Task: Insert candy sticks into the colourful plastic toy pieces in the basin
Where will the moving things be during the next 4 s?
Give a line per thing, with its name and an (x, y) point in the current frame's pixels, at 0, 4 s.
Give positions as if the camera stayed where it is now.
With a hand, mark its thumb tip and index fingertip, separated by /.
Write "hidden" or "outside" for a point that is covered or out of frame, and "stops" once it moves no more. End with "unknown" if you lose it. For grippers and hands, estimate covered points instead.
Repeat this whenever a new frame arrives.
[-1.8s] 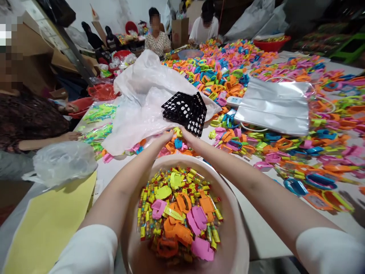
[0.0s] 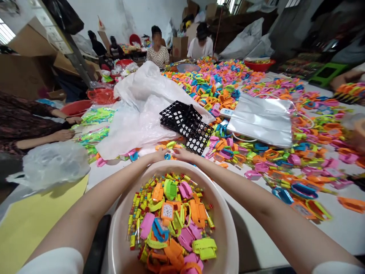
left hand: (168, 163)/(170, 151) (157, 150)/(163, 144)
right hand: (172, 155)/(170, 151) (171, 150)/(167, 144)

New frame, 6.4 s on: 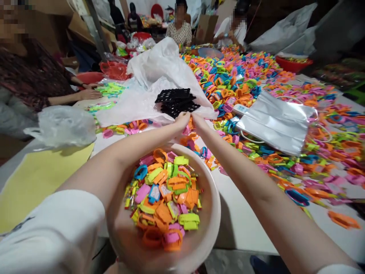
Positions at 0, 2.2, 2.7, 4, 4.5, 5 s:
pink plastic toy watch: hidden hidden (149, 172) (145, 220) (146, 218) (149, 219)
candy stick: hidden hidden hidden (161, 231) (159, 237) (169, 229)
left hand: (193, 114)/(191, 115) (137, 212)/(135, 207) (162, 196)/(160, 191) (143, 225)/(151, 220) (144, 220)/(137, 229) (157, 238)/(155, 203)
right hand: (189, 111)/(185, 114) (146, 236)/(139, 215) (185, 196)/(189, 189) (150, 241)/(158, 222) (151, 255)/(157, 226) (155, 242)/(162, 218)

